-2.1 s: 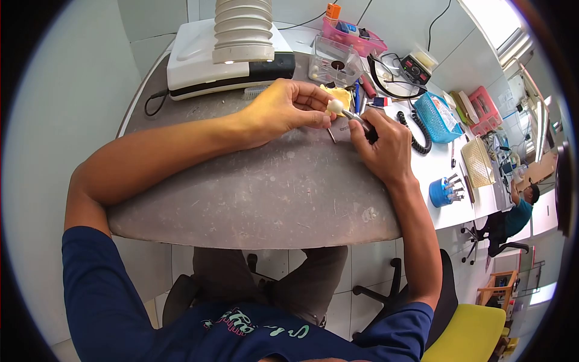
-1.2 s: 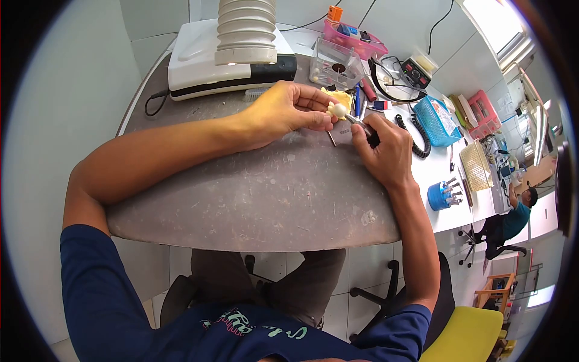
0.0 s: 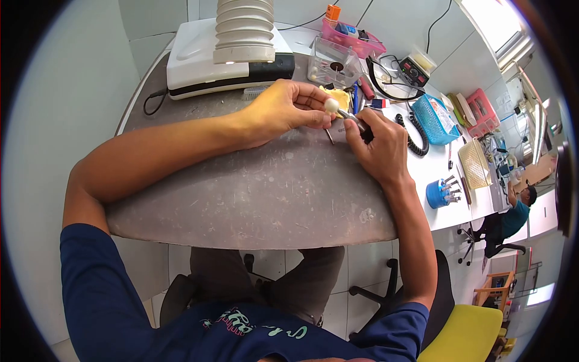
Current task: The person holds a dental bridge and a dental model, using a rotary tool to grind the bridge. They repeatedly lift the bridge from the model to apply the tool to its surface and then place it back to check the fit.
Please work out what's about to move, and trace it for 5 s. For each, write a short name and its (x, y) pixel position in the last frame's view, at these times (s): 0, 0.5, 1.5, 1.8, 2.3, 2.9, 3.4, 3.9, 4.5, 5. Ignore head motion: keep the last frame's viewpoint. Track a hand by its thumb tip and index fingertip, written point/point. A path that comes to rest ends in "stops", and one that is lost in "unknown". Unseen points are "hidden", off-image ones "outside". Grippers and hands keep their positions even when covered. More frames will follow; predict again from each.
rotary handpiece with white polishing tip: (356, 122) (360, 124) (358, 127) (353, 125) (357, 126) (357, 127) (352, 128) (354, 128) stops
left hand: (329, 119)/(335, 105) (330, 120)/(337, 104) (328, 121)/(336, 100) (329, 124)/(337, 104) (327, 118)/(334, 99) (325, 92)/(333, 98) (328, 99)/(332, 104) stops
right hand: (347, 120)/(360, 121) (349, 122)/(362, 123) (353, 125)/(365, 126) (348, 126)/(358, 123) (351, 126)/(361, 123) (350, 127)/(361, 125) (344, 128)/(357, 125) (345, 128)/(357, 125) (343, 132)/(356, 129) (343, 132)/(355, 128)

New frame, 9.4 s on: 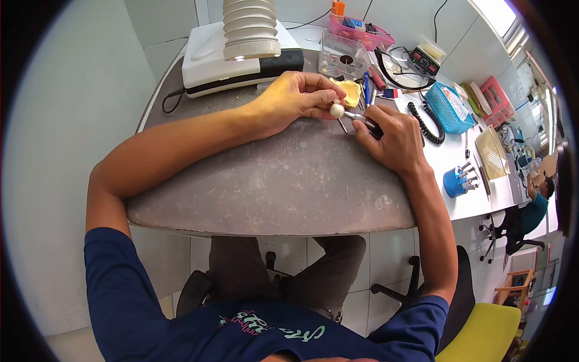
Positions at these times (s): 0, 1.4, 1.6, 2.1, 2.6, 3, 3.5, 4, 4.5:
left hand: (338, 91)/(344, 96) (338, 94)/(344, 98) (338, 94)/(344, 98) (337, 94)/(344, 96) (338, 107)/(348, 100) stops

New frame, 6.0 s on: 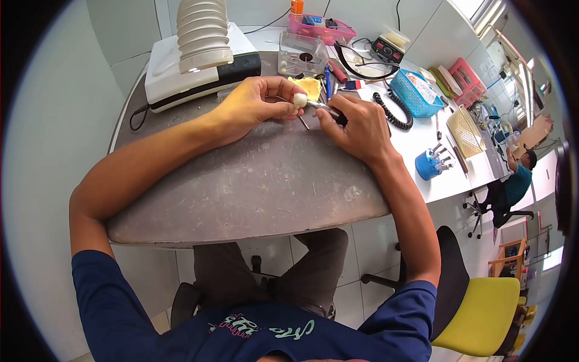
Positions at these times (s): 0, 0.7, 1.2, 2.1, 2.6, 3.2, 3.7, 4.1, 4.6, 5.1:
rotary handpiece with white polishing tip: (327, 110) (369, 86) (364, 88) (328, 111) (325, 109) (325, 109) (329, 110) stops
right hand: (317, 110)/(329, 105) (361, 80)/(371, 63) (358, 82)/(369, 71) (318, 112)/(331, 109) stops

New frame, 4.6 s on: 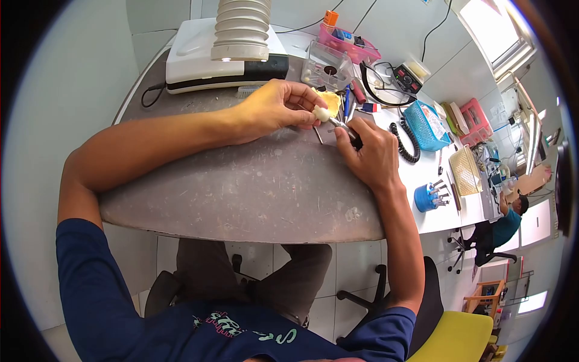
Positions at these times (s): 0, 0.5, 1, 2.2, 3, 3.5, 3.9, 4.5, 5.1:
left hand: (316, 118)/(324, 109) (317, 118)/(323, 111) (318, 119)/(324, 111) (320, 121)/(328, 109) (317, 121)/(325, 109) (314, 117)/(324, 105) (313, 117)/(324, 106) (317, 99)/(324, 104) (318, 101)/(323, 107)

